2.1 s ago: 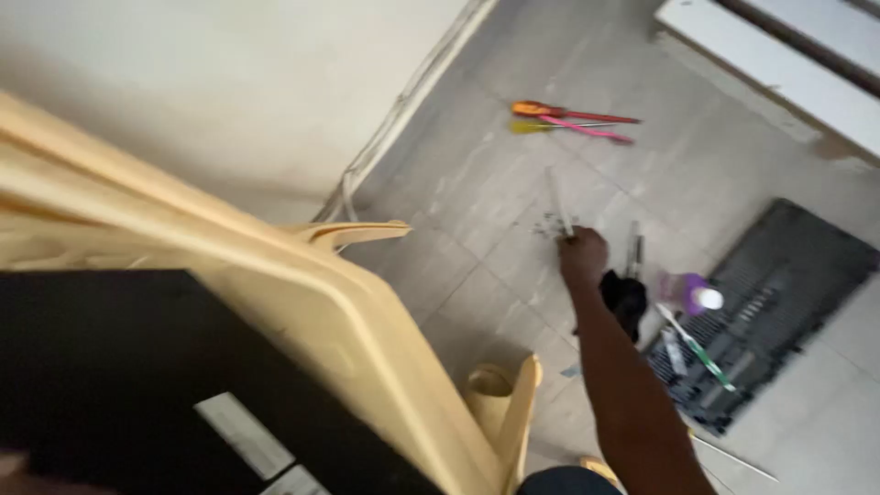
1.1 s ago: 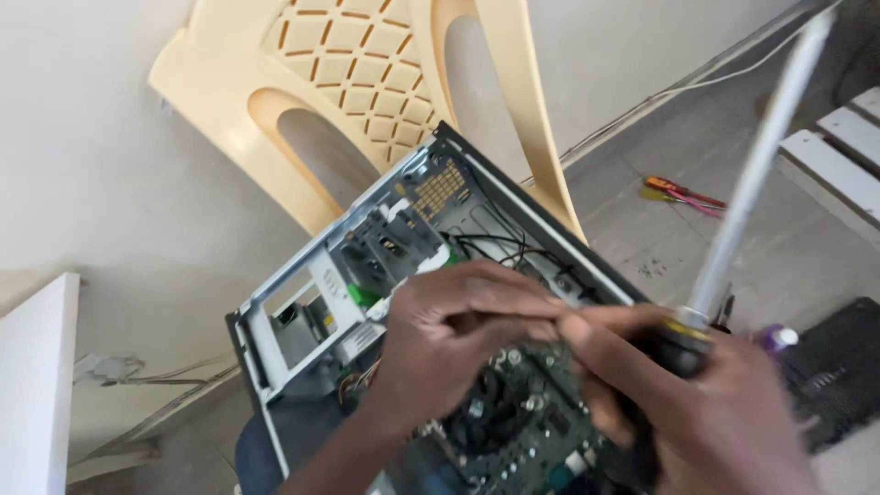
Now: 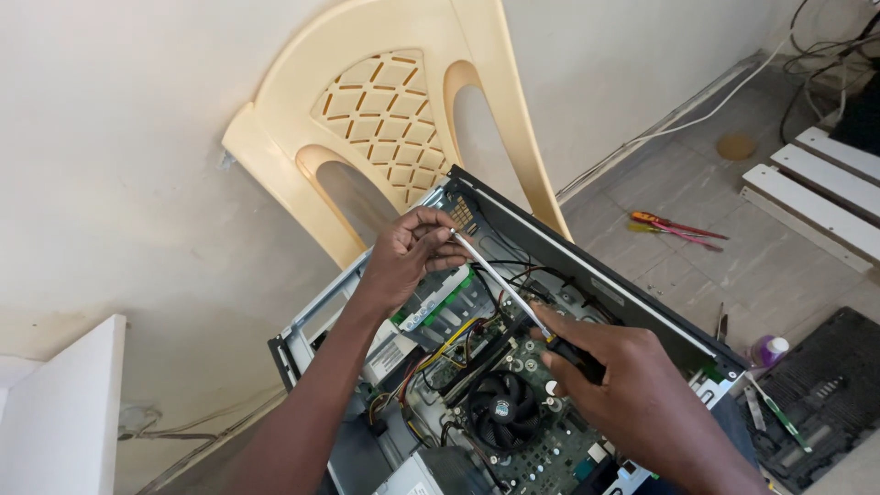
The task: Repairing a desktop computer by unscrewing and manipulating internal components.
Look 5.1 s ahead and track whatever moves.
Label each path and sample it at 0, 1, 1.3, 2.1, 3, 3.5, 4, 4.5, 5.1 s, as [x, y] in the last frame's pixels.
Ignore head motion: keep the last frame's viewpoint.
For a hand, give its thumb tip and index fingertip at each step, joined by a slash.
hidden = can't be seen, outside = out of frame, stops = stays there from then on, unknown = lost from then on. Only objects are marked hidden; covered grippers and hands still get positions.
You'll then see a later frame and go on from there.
long screwdriver with black handle: [533, 319] [530, 317] [529, 315] [523, 282] [507, 253] [513, 248] [511, 245] [503, 237] [508, 233]
small metal screw: [452, 231] [450, 231] [450, 231] [459, 211] hidden hidden hidden hidden hidden
left hand: [445, 231]/[453, 227] [445, 230]/[450, 228] [443, 230]/[451, 227] [455, 214]/[461, 207] [464, 195]/[469, 193] [464, 193]/[471, 190] [463, 198]/[470, 191] [461, 194]/[467, 180] [462, 190]/[462, 179]
right hand: [544, 358]/[532, 301] [542, 358]/[529, 302] [540, 355]/[525, 299] [529, 314]/[536, 284] [512, 274]/[522, 257] [528, 264]/[533, 265] [535, 263]/[535, 252] [516, 260]/[529, 238] [522, 253]/[531, 233]

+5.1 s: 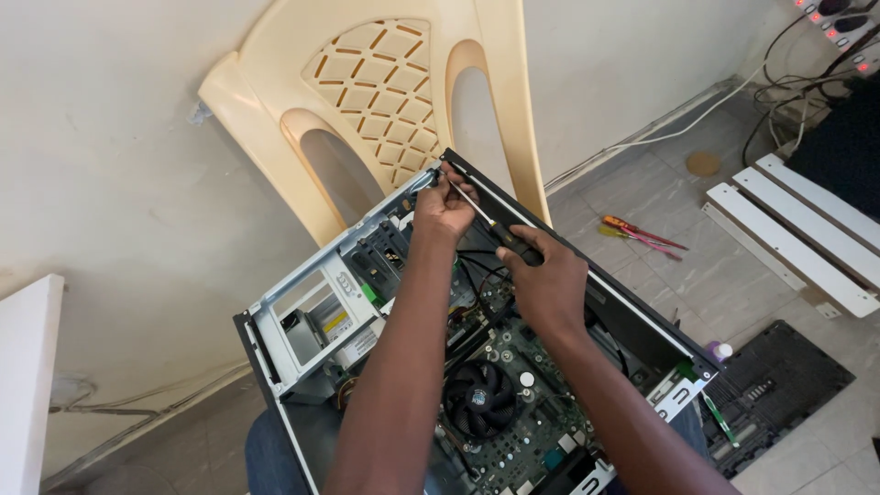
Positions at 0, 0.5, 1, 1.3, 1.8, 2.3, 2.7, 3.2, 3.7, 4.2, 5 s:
left hand: [444, 177]/[445, 165] [440, 187]/[449, 184] [440, 176]/[437, 160] [439, 175]/[435, 160] [438, 174]/[441, 162] [443, 181]/[448, 163] [444, 182]/[444, 163] [435, 181]/[444, 162] [427, 170]/[445, 161] [428, 161]/[445, 162] [437, 162]/[449, 162]
right hand: [506, 245]/[516, 226] [507, 258]/[515, 224] [531, 238]/[505, 250] [521, 241]/[520, 250] [515, 231]/[511, 251] [547, 225]/[525, 248] [526, 230]/[526, 249] [509, 237]/[523, 222] [500, 228]/[498, 243] [508, 228]/[491, 251] [510, 234]/[499, 248]

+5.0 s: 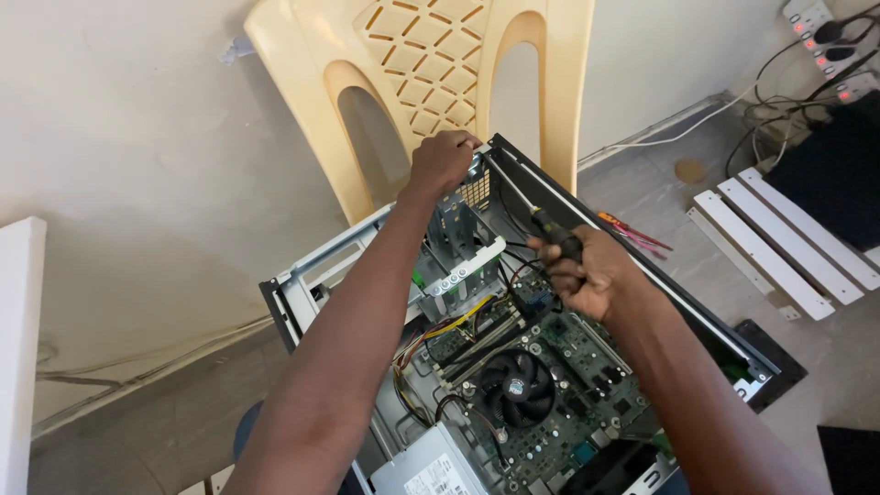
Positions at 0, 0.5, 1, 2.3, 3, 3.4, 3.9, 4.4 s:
long screwdriver with black handle: [533, 210] [539, 212] [539, 208] [542, 213] [545, 210] [544, 214] [551, 217] [560, 220]
left hand: [473, 146]/[483, 147] [483, 153]/[477, 160] [487, 148]/[484, 153] [484, 148]/[482, 148] [484, 152]/[480, 152] [499, 133]/[490, 147] [502, 146]/[492, 152] [499, 145]/[494, 152]
right hand: [561, 230]/[546, 243] [552, 237]/[551, 246] [540, 245]/[556, 232] [562, 228]/[552, 238] [561, 233]/[563, 227] [584, 228]/[546, 243] [579, 237]/[564, 237] [581, 245]/[578, 236]

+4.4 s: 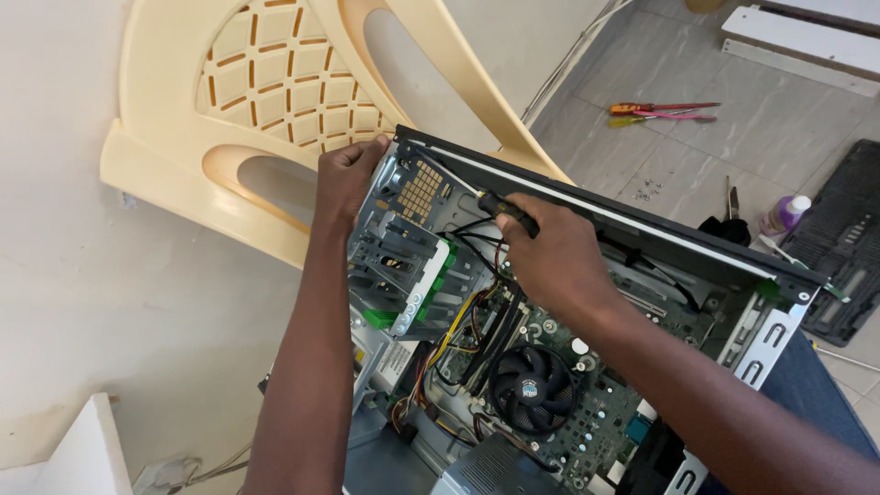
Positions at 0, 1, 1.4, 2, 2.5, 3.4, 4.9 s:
long screwdriver with black handle: [477, 194] [490, 199] [471, 203] [475, 210] [460, 209] [457, 206] [472, 194]
left hand: [388, 140]/[391, 149] [393, 147]/[389, 144] [392, 167]/[382, 148] [399, 169]/[387, 163] [400, 181]/[383, 156] [399, 175]/[383, 152] [400, 170]/[388, 150]
right hand: [506, 214]/[512, 196] [512, 237]/[514, 199] [501, 237]/[499, 204] [495, 267]/[493, 216] [499, 240]/[494, 200] [494, 237]/[488, 204] [505, 216]/[505, 191]

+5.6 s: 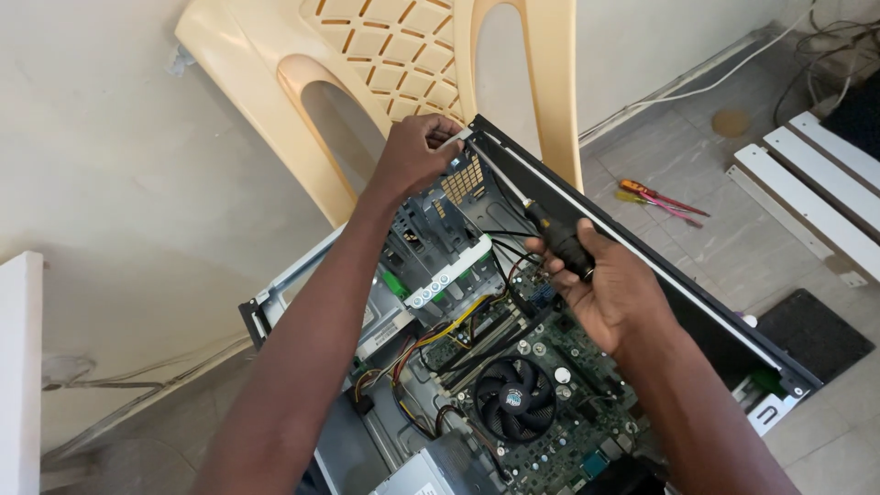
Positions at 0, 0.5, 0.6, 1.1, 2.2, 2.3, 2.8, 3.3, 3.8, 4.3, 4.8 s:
long screwdriver with black handle: [528, 203] [528, 206] [525, 207] [523, 203] [526, 207] [527, 208] [529, 208] [533, 217] outside outside [796, 214]
left hand: [459, 146]/[461, 137] [460, 146]/[461, 137] [459, 147]/[461, 137] [462, 150]/[461, 138] [461, 144]/[462, 137] [461, 144]/[462, 137] [462, 149]/[462, 135] [469, 150]/[481, 133] [651, 181]/[655, 151] [854, 191]/[867, 181] [687, 189]/[712, 148]
right hand: [576, 224]/[550, 227] [573, 227]/[554, 227] [568, 228]/[552, 234] [547, 229]/[543, 227] [555, 229]/[551, 225] [555, 231]/[551, 226] [555, 233]/[552, 228] [565, 245]/[557, 235] outside [832, 207]/[831, 224] [738, 217]/[737, 220]

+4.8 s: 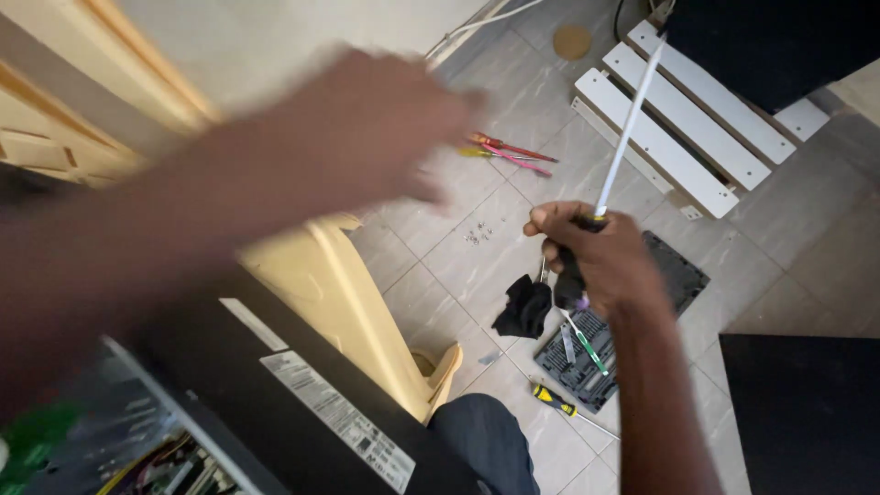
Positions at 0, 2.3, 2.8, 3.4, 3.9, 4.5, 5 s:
long screwdriver with black handle: [602, 206] [465, 229] [453, 234] [535, 260] [561, 284] [488, 283] [498, 223]
right hand: [535, 218]/[537, 220] [465, 232]/[465, 233] [458, 244]/[457, 243] [504, 264]/[504, 268] [519, 295]/[519, 295] [454, 292]/[454, 298] [489, 229]/[493, 227]

